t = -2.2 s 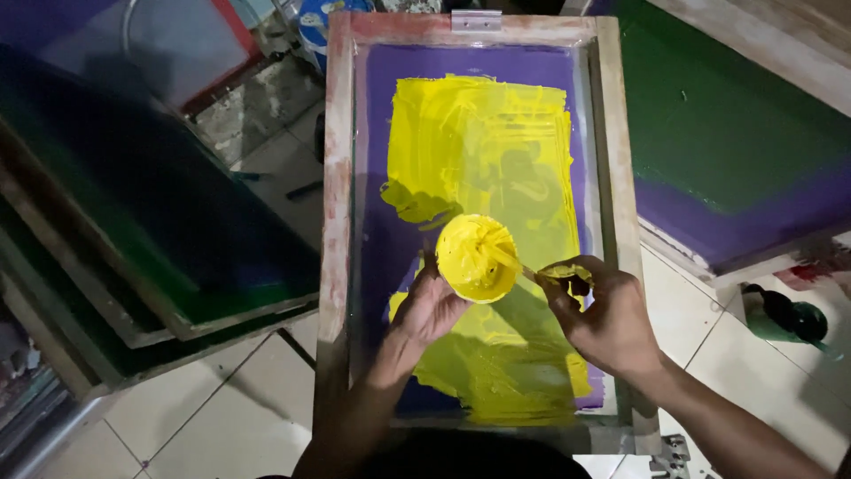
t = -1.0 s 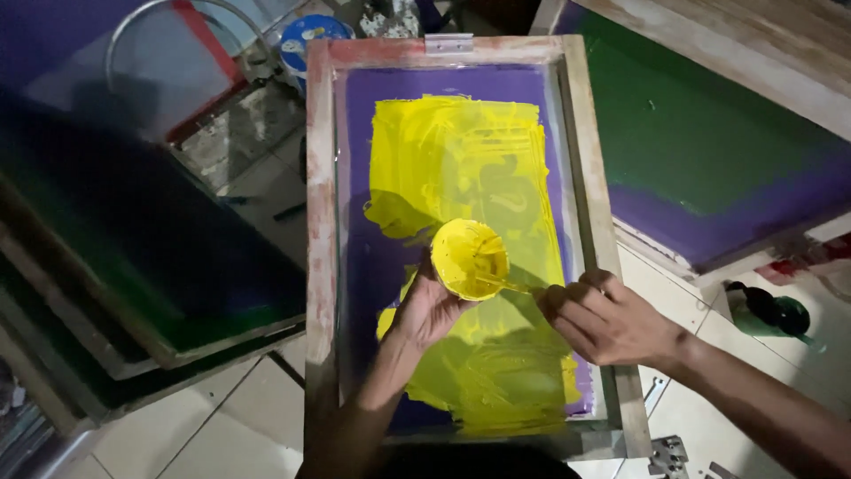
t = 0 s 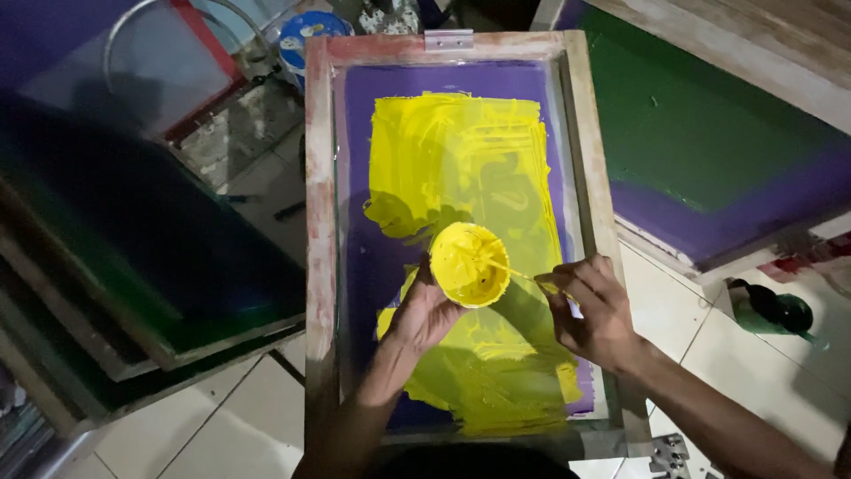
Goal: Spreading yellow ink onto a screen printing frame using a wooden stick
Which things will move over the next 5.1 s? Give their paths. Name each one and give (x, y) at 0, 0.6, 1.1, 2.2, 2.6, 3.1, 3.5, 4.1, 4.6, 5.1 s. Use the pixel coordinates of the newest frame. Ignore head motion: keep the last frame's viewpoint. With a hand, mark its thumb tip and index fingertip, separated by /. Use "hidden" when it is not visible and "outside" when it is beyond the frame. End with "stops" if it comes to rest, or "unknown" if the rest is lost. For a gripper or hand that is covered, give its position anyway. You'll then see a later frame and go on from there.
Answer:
small cup of yellow ink: (469, 265) (466, 262) (444, 255) (414, 254) stops
ink-coated wooden stick: (516, 274) (500, 281) (509, 298) (574, 398) (570, 408) (569, 362) (574, 363) (573, 332) (580, 348) (575, 300)
left hand: (420, 247)/(462, 240) (420, 259)/(452, 236) (406, 256)/(433, 235) (384, 261)/(420, 232) (385, 261)/(420, 231) (381, 259)/(417, 230) (393, 255)/(430, 230) (390, 255)/(428, 233) (398, 250)/(437, 230) (393, 247)/(433, 229)
right hand: (550, 285)/(539, 286) (534, 295)/(535, 304) (535, 309)/(546, 324) (610, 400)/(599, 385) (610, 402)/(590, 396) (597, 378)/(594, 371) (578, 393)/(588, 377) (576, 351)/(582, 348) (589, 363)/(597, 389) (586, 319)/(598, 337)

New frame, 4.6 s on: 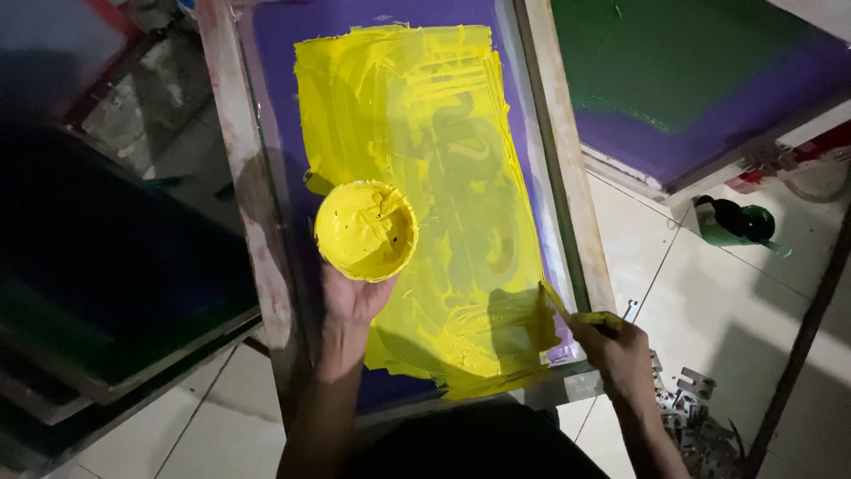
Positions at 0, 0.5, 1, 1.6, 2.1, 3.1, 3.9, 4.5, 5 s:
small cup of yellow ink: (366, 232) (366, 230) (414, 216) (427, 220) (426, 222) (388, 217) (384, 221) (378, 201) (430, 181)
ink-coated wooden stick: (557, 303) (547, 257) (515, 200) (508, 223) (479, 243) (530, 172) (513, 100) (517, 62) (495, 181)
left hand: (348, 227)/(391, 198) (343, 225)/(386, 197) (365, 216)/(408, 190) (376, 223)/(423, 195) (373, 218)/(412, 195) (347, 224)/(378, 193) (342, 230)/(376, 199) (337, 215)/(372, 184) (369, 179)/(426, 157)
right hand: (566, 318)/(577, 342) (560, 275)/(575, 293) (575, 219)/(561, 223) (590, 241)/(586, 250) (512, 263)/(528, 284) (550, 180)/(545, 188) (534, 103)/(528, 116) (527, 98)/(540, 120) (568, 177)/(561, 182)

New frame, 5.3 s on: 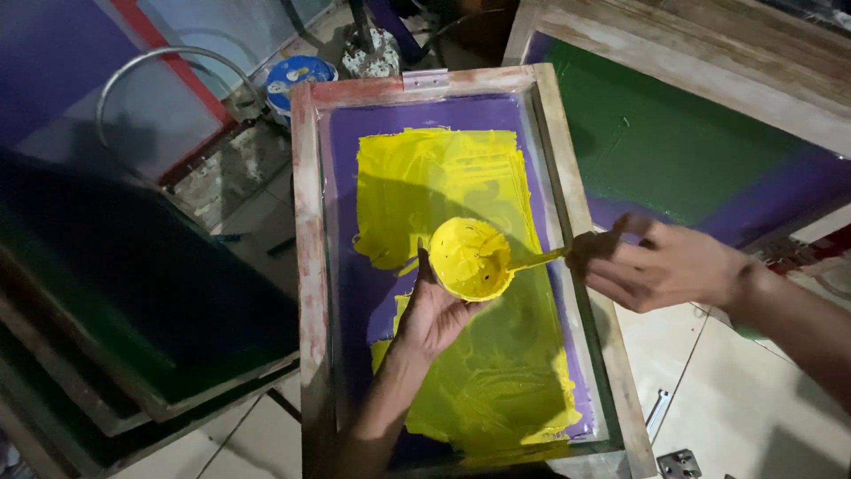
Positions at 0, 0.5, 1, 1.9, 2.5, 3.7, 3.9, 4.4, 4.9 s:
small cup of yellow ink: (471, 259) (463, 261) (442, 250) (413, 257) (415, 236) (416, 241) (377, 242) (345, 253) (381, 247)
ink-coated wooden stick: (537, 259) (518, 240) (527, 266) (530, 172) (515, 140) (470, 256) (481, 225) (524, 169) (528, 178)
left hand: (422, 250)/(472, 236) (417, 254)/(463, 234) (400, 250)/(431, 227) (372, 265)/(398, 239) (376, 252)/(402, 228) (374, 253)/(401, 227) (337, 254)/(365, 224) (309, 262)/(335, 227) (343, 259)/(371, 226)
right hand: (596, 266)/(591, 268) (575, 252)/(558, 250) (553, 277)/(567, 295) (543, 177)/(557, 186) (533, 164)/(539, 178) (501, 265)/(506, 277) (507, 233)/(507, 242) (538, 185)/(538, 181) (533, 197)/(531, 191)

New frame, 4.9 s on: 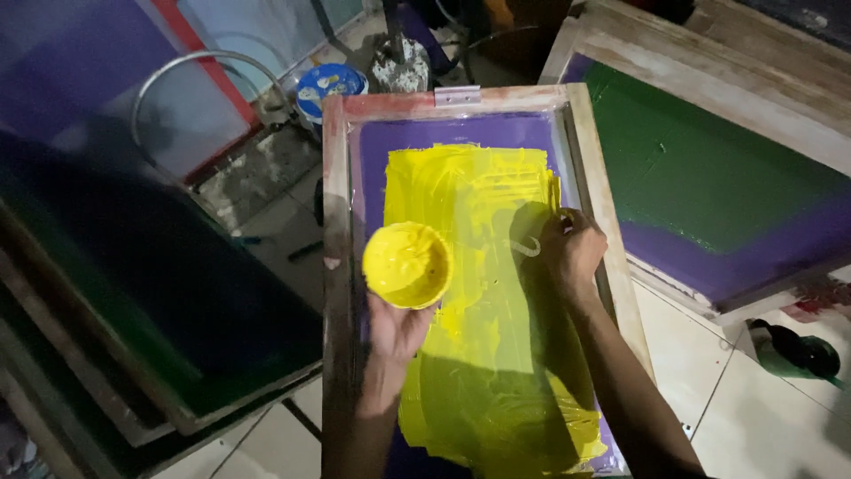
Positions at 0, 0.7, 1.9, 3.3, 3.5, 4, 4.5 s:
small cup of yellow ink: (407, 265) (466, 234) (438, 236) (456, 242) (458, 243) (467, 244) (473, 248)
ink-coated wooden stick: (556, 201) (556, 199) (499, 200) (524, 263) (545, 242) (506, 253) (510, 255)
left hand: (368, 275)/(397, 243) (426, 238)/(456, 216) (398, 247)/(424, 223) (416, 252)/(442, 232) (418, 251)/(444, 232) (426, 253)/(454, 234) (430, 251)/(460, 232)
right hand: (560, 220)/(557, 213) (560, 225)/(551, 231) (498, 221)/(494, 227) (567, 281)/(579, 289) (579, 261)/(591, 270) (541, 278)/(525, 257) (544, 290)/(518, 257)

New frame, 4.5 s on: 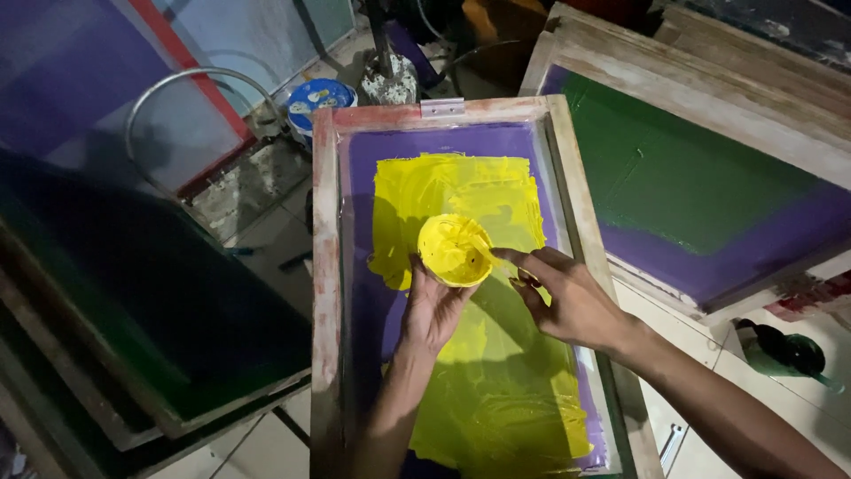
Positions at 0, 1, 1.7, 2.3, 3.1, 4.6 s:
small cup of yellow ink: (456, 250) (454, 251) (445, 246) (427, 247) (452, 245) (446, 249)
ink-coated wooden stick: (488, 254) (511, 267) (498, 248) (512, 266) (512, 262) (504, 263)
left hand: (414, 254)/(444, 236) (413, 256)/(442, 238) (407, 256)/(432, 236) (391, 254)/(415, 233) (411, 251)/(444, 236) (402, 252)/(434, 235)
right hand: (522, 288)/(495, 256) (520, 276)/(512, 267) (531, 265)/(536, 275) (545, 280)/(543, 281) (557, 290)/(545, 286) (536, 278)/(536, 272)

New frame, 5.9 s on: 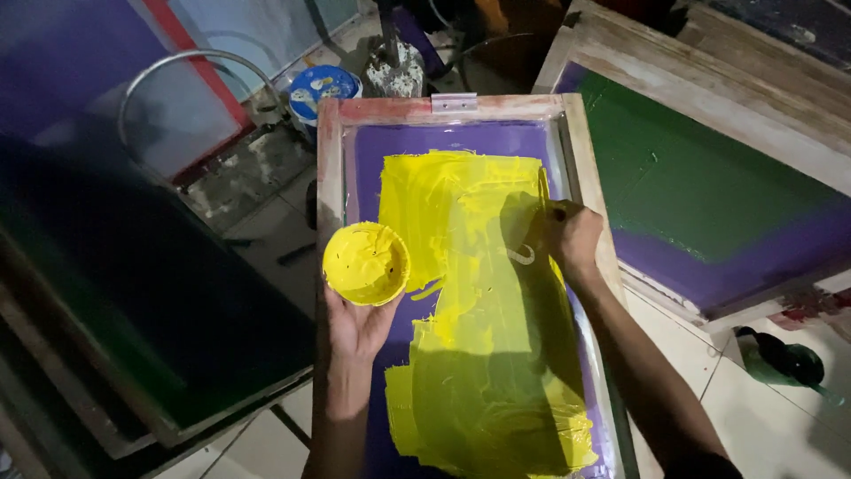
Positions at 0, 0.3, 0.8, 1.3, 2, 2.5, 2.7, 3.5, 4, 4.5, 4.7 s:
small cup of yellow ink: (366, 263) (365, 263) (374, 265) (373, 262) (369, 265) (370, 263) (370, 263) (438, 246) (384, 243) (336, 257) (342, 258)
ink-coated wooden stick: (544, 189) (541, 189) (536, 188) (535, 182) (519, 189) (497, 182) (488, 183) (476, 232) (482, 281) (476, 181) (493, 165)
left hand: (322, 263)/(359, 233) (322, 263)/(358, 233) (334, 265)/(360, 235) (332, 266)/(353, 237) (330, 267)/(351, 237) (329, 264)/(352, 236) (329, 264)/(352, 235) (395, 259)/(418, 239) (343, 256)/(374, 231) (292, 266)/(329, 237) (297, 268)/(333, 241)
right hand: (553, 214)/(553, 210) (550, 213)/(549, 218) (539, 210)/(535, 214) (534, 209)/(537, 206) (525, 214)/(525, 226) (509, 208)/(506, 215) (504, 207)/(499, 215) (509, 258)/(500, 255) (535, 280)/(513, 281) (488, 196)/(482, 191) (508, 180)/(503, 173)

